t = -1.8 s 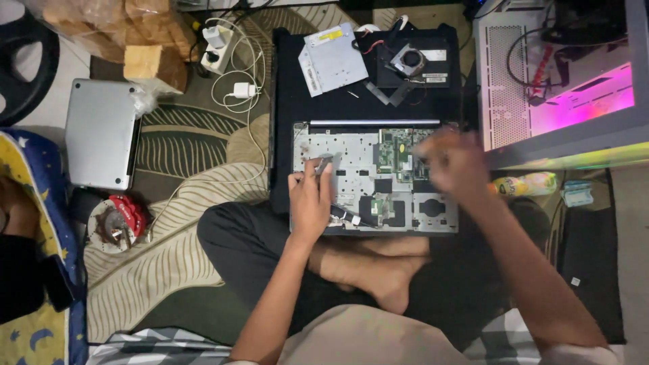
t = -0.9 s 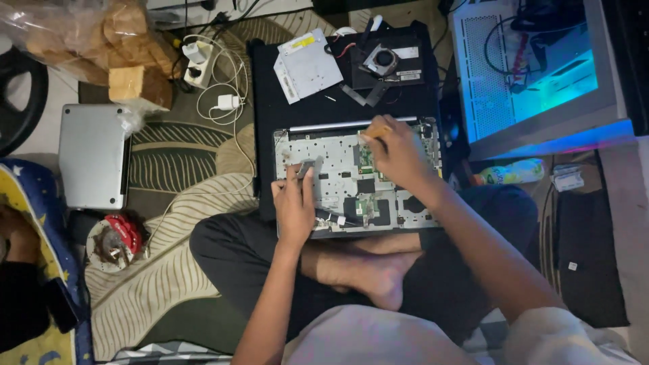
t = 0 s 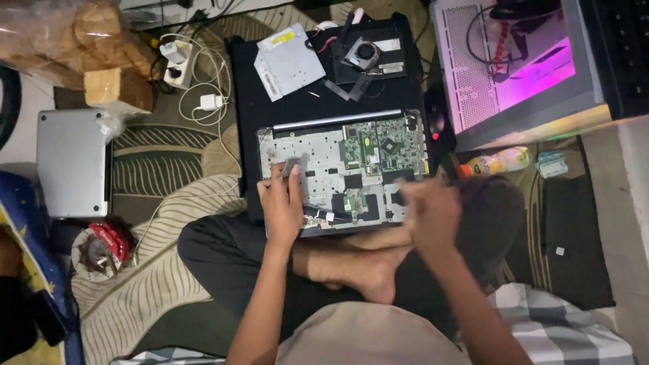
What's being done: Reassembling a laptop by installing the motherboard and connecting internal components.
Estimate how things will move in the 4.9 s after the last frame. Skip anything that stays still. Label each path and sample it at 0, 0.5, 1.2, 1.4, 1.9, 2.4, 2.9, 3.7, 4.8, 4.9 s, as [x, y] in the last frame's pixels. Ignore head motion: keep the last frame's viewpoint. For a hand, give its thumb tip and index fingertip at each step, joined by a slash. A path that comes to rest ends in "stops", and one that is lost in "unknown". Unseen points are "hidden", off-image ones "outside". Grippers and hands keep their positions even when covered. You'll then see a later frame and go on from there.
small orange-handled brush: [414, 191] [373, 176] [336, 156] [376, 103] [371, 132] [353, 135] [361, 131] [374, 99] [368, 146] [368, 147]
right hand: [403, 190]/[403, 193] [365, 178]/[363, 180] [341, 156]/[337, 158] [360, 109]/[355, 97] [374, 133]/[375, 129] [359, 139]/[357, 137] [365, 131]/[368, 132] [373, 112]/[374, 113] [374, 137]/[349, 132] [373, 138]/[350, 134]

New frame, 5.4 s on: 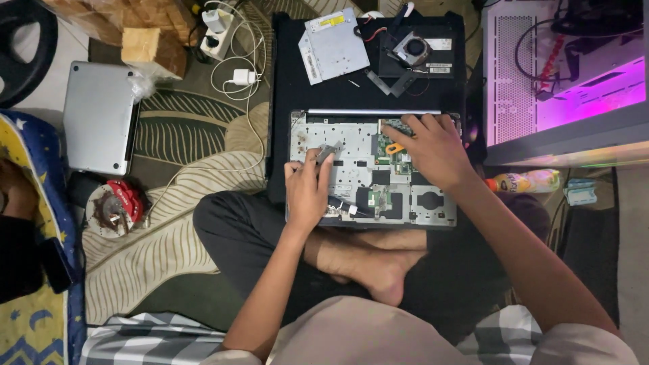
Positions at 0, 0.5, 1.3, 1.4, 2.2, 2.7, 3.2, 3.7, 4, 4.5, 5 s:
small orange-handled brush: [401, 145] [401, 146] [402, 147] [402, 146] [393, 139] [395, 121] [406, 164] [458, 137] [456, 144] [455, 201] [410, 150]
right hand: [409, 140]/[385, 130] [407, 137]/[383, 126] [407, 139]/[383, 126] [408, 137]/[384, 126] [388, 141]/[383, 140] [388, 118]/[386, 123] [404, 173]/[400, 167] [456, 136]/[451, 142] [463, 134]/[451, 145] [465, 192]/[463, 210] [411, 151]/[406, 157]

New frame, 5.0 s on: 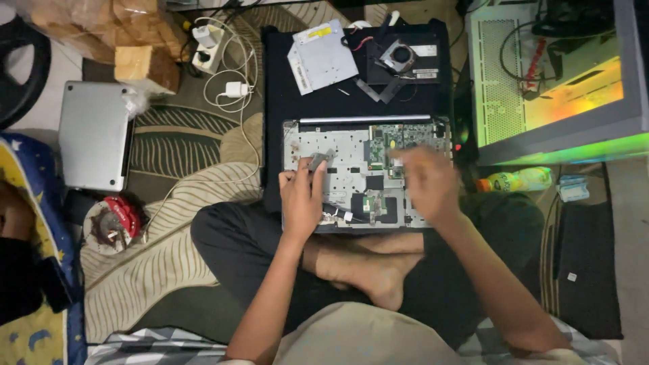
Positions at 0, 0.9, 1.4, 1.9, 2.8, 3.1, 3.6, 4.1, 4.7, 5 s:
small orange-handled brush: [400, 155] [386, 150] [381, 130] [312, 124] [350, 186] [414, 205] [448, 237] [469, 255] [489, 247] [486, 242]
black and white screwdriver: [336, 212] [335, 213] [335, 211] [321, 221] [249, 291] [268, 284] [327, 232] [341, 196] [343, 193] [333, 188]
small gray thermal pad: [317, 161] [317, 161] [317, 162] [299, 162] [226, 240] [251, 230] [273, 174] [307, 140] [335, 145] [404, 152]
left hand: [322, 168]/[320, 169] [321, 167]/[318, 168] [323, 168]/[321, 170] [299, 169]/[293, 162] [225, 240]/[232, 260] [250, 228]/[254, 253] [279, 178]/[279, 174] [313, 145]/[316, 144] [347, 143]/[331, 161] [416, 158]/[404, 161]
right hand: [401, 157]/[396, 162] [396, 152]/[372, 136] [383, 135]/[379, 131] [302, 122]/[311, 125] [345, 191]/[349, 192] [415, 211]/[416, 218] [455, 236]/[449, 243] [474, 241]/[453, 260] [497, 232]/[473, 252] [491, 227]/[469, 247]

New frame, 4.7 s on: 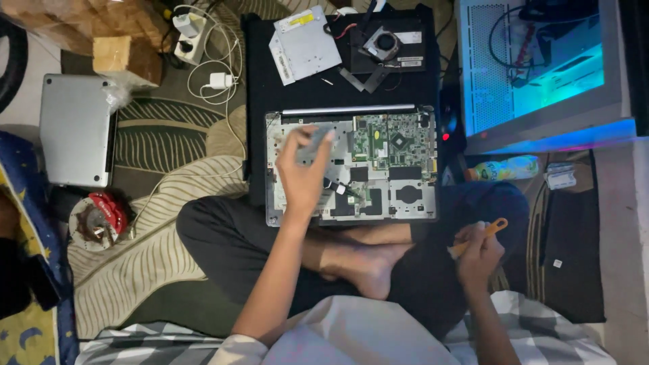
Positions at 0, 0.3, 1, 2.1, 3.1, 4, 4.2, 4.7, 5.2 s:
small orange-handled brush: [478, 236] [477, 230] [476, 228] [471, 228] [472, 230] [477, 229] [454, 215] [311, 171] [337, 163]
black and white screwdriver: [331, 185] [320, 179] [320, 179] [320, 179] [320, 179] [329, 184] [318, 183] [282, 213] [432, 212]
small gray thermal pad: [321, 135] [391, 142] [400, 146] [398, 141] [395, 144] [399, 139] stops
left hand: [332, 133]/[316, 151] [401, 148]/[391, 151] [412, 144]/[404, 122] [423, 199]/[415, 159] [418, 196]/[409, 158] [333, 201]/[337, 183] [325, 190]/[326, 183] [274, 207]/[287, 198] [358, 167]/[360, 147]
right hand: [486, 221]/[462, 241] [480, 217]/[458, 237] [476, 217]/[455, 235] [472, 218]/[453, 234] [474, 221]/[453, 229] [485, 218]/[462, 234] [462, 201]/[441, 207] [333, 181]/[348, 146] [448, 222]/[447, 212]

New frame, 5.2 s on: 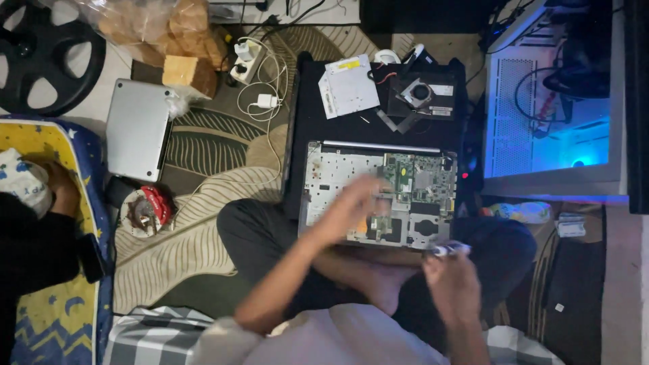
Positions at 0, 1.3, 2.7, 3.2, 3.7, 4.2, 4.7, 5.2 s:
black and white screwdriver: [446, 249] [503, 240] [472, 258] [485, 232] [469, 201] [458, 198] [442, 198] [444, 199]
left hand: [388, 207]/[392, 191] [384, 191]/[381, 179] [409, 235]/[407, 225] [416, 219]/[415, 211] [430, 215]/[434, 188] stops
right hand: [459, 260]/[460, 251] [481, 243]/[535, 227] [439, 247]/[530, 282] [458, 225]/[543, 243] [457, 203]/[494, 193] [447, 203]/[479, 191] [438, 203]/[449, 190] [434, 198]/[443, 193]

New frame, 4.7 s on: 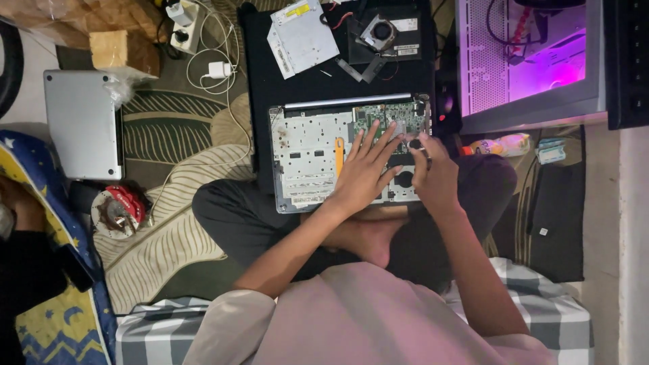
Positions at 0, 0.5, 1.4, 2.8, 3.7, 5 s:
right hand: [412, 151]/[421, 135] [409, 146]/[416, 139] [408, 141]/[419, 129] [408, 147]/[429, 130] [416, 146]/[442, 126] [413, 149]/[423, 136]

